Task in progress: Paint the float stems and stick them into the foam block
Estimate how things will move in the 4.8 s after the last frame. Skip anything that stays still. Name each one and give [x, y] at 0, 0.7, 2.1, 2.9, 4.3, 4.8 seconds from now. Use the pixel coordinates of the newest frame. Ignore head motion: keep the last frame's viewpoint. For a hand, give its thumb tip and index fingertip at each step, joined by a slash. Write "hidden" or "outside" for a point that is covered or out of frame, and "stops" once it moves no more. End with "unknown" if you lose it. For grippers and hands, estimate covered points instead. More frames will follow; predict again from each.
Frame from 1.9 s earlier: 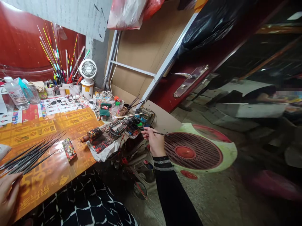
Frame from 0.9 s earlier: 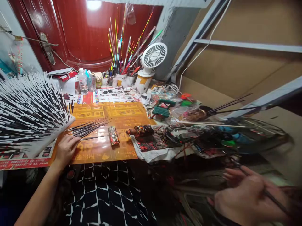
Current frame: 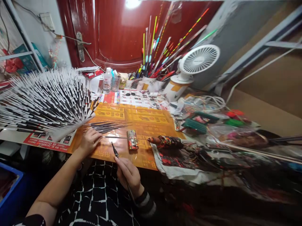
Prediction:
thin dark paintbrush: [122, 169] [111, 165] [135, 169] [134, 167] hidden hidden
thin black float stem: [113, 137] [116, 138] [114, 138] [114, 137] [33, 135] hidden
left hand: [102, 137]/[103, 137] [102, 138]/[103, 139] [102, 138]/[103, 138] [102, 137]/[103, 137] [25, 144]/[37, 139] [35, 128]/[40, 132]
right hand: [119, 165]/[116, 158] [110, 160]/[106, 154] [130, 162]/[130, 157] [130, 159]/[130, 152] unknown

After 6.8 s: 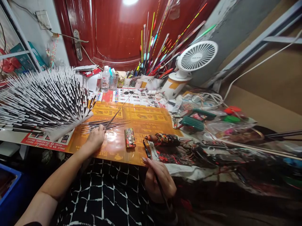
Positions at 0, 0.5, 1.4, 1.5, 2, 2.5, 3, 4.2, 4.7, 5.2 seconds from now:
thin dark paintbrush: [156, 176] [173, 185] [181, 190] [177, 188] [144, 156] [140, 148] [141, 153] [109, 163] stops
thin black float stem: [112, 119] [108, 136] [114, 130] [112, 131] [109, 134] [111, 133] [111, 134] [113, 137] stops
left hand: [104, 131]/[104, 132] [100, 145]/[97, 147] [103, 135]/[101, 138] [100, 134]/[99, 135] [95, 134]/[96, 135] [96, 132]/[98, 133] [99, 133]/[100, 135] [100, 137]/[101, 138] stops
right hand: [148, 165]/[148, 161] [164, 173]/[162, 166] [172, 177]/[170, 170] [168, 178]/[167, 171] [140, 150]/[139, 141] [137, 146]/[140, 135] [138, 149]/[139, 140] [107, 158]/[103, 152] stops

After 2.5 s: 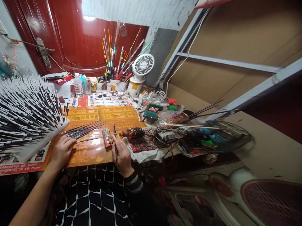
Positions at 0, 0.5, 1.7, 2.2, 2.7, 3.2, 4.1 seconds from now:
thin dark paintbrush: [116, 148] [117, 152] [91, 171] [91, 171] [90, 170] [90, 170] [200, 174]
left hand: [75, 142]/[77, 142] [78, 142]/[80, 144] [80, 145]/[81, 146] [80, 145]/[82, 146] [80, 145]/[81, 146] [80, 145]/[82, 146] [76, 143]/[79, 142]
right hand: [114, 146]/[114, 135] [115, 149]/[114, 141] [89, 166]/[84, 161] [90, 166]/[84, 160] [90, 166]/[84, 160] [90, 166]/[83, 160] [192, 167]/[187, 157]

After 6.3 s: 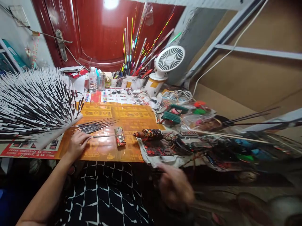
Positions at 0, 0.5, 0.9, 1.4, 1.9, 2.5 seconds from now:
thin dark paintbrush: [169, 179] [122, 163] stops
right hand: [162, 173]/[161, 165] [119, 157]/[119, 152] [118, 157]/[118, 151] stops

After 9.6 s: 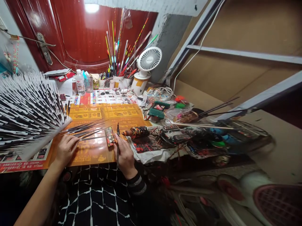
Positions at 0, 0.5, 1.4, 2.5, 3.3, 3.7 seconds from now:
thin dark paintbrush: [118, 148] [113, 164] [92, 170] [105, 168] [114, 164] [114, 163]
right hand: [116, 146]/[116, 135] [110, 155]/[109, 148] [91, 165]/[85, 159] [102, 165]/[98, 160] [112, 158]/[108, 153] [112, 157]/[109, 151]

